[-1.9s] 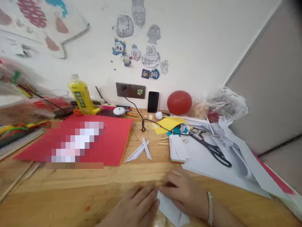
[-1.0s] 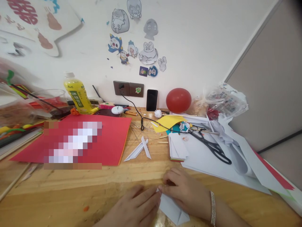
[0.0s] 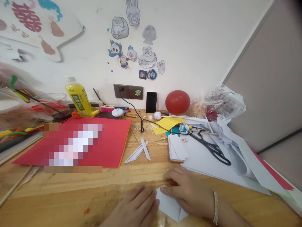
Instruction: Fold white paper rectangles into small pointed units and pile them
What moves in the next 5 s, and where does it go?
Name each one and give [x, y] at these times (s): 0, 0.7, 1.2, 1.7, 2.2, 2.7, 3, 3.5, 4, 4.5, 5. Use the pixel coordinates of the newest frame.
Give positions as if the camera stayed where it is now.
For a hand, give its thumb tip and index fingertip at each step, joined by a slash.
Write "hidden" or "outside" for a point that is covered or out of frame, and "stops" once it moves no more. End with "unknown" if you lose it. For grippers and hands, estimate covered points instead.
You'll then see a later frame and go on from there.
white paper folded into a narrow pointed strip: [170, 205] [154, 193] [153, 189] [153, 189] [154, 188] [152, 189] [153, 189] [149, 194] [147, 191] [152, 193] [151, 192]
left hand: [155, 212]/[158, 203] [145, 197]/[143, 210] [141, 191]/[142, 203] [139, 188]/[142, 198] [149, 195]/[158, 194] [140, 198]/[145, 201] [139, 203]/[144, 201] [135, 197]/[143, 178] [137, 185]/[141, 178] [139, 195]/[142, 205] [139, 193]/[138, 207]
right hand: [167, 187]/[163, 189] [162, 198]/[167, 205] [166, 193]/[166, 197] [164, 190]/[165, 195] [164, 190]/[164, 192] [165, 191]/[165, 192] [171, 192]/[168, 191] [157, 219]/[152, 208] [162, 190]/[153, 186] [160, 190]/[161, 196] [163, 191]/[164, 197]

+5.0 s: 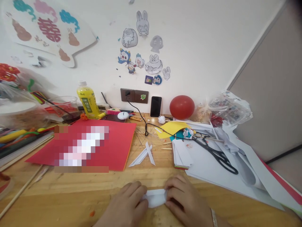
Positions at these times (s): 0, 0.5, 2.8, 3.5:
left hand: [143, 198]/[142, 213] [141, 196]/[143, 206] [142, 206]/[148, 205] [143, 192]/[147, 201]
right hand: [168, 198]/[169, 204] [168, 197]/[169, 200] [165, 199]/[159, 198] [164, 190]/[161, 193]

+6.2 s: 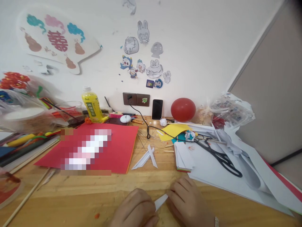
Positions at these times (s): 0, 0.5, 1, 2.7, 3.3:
white paper folded into a narrow pointed strip: [160, 202] [160, 208] [158, 202] [161, 203] [162, 197]
right hand: [171, 192]/[167, 196] [168, 200]/[166, 209] [170, 199]/[168, 208] [179, 194]/[183, 214] [179, 185]/[186, 200]

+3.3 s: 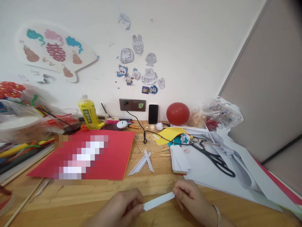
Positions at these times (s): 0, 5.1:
white paper folded into a narrow pointed strip: [159, 201] [151, 163]
right hand: [175, 187]/[182, 204] [168, 202]/[162, 203]

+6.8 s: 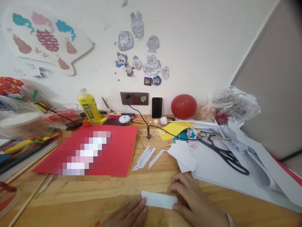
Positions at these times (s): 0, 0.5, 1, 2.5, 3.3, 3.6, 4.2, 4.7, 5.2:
white paper rectangle: [159, 201] [161, 201] [161, 210] [157, 203] [155, 197] [157, 205] [159, 202] stops
right hand: [179, 204]/[170, 198] [176, 206]/[169, 198] [172, 203]/[166, 211] [163, 226]/[166, 220] [167, 210]/[167, 213] [167, 217]/[170, 220] [171, 218]/[170, 220] stops

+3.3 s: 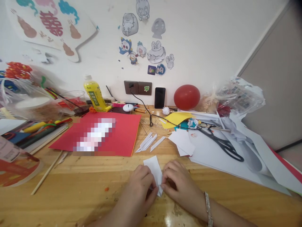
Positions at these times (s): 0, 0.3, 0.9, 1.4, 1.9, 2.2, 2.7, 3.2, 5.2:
white paper rectangle: [155, 173] [157, 180] [159, 178] [159, 178] [159, 179] [159, 178] [158, 178] [158, 178] [170, 194]
left hand: [152, 186]/[155, 193] [155, 203]/[157, 204] [159, 205]/[165, 200] [162, 205]/[166, 201] [161, 208]/[163, 203] [162, 214]/[164, 202] outside/[168, 204] [164, 225]/[166, 201] unknown
right hand: [165, 185]/[165, 186] [165, 189]/[167, 191] [168, 190]/[167, 191] [168, 189]/[168, 191] [167, 189]/[168, 191] [166, 189]/[168, 191] [167, 189]/[167, 192] [167, 187]/[168, 191] [171, 180]/[171, 182]

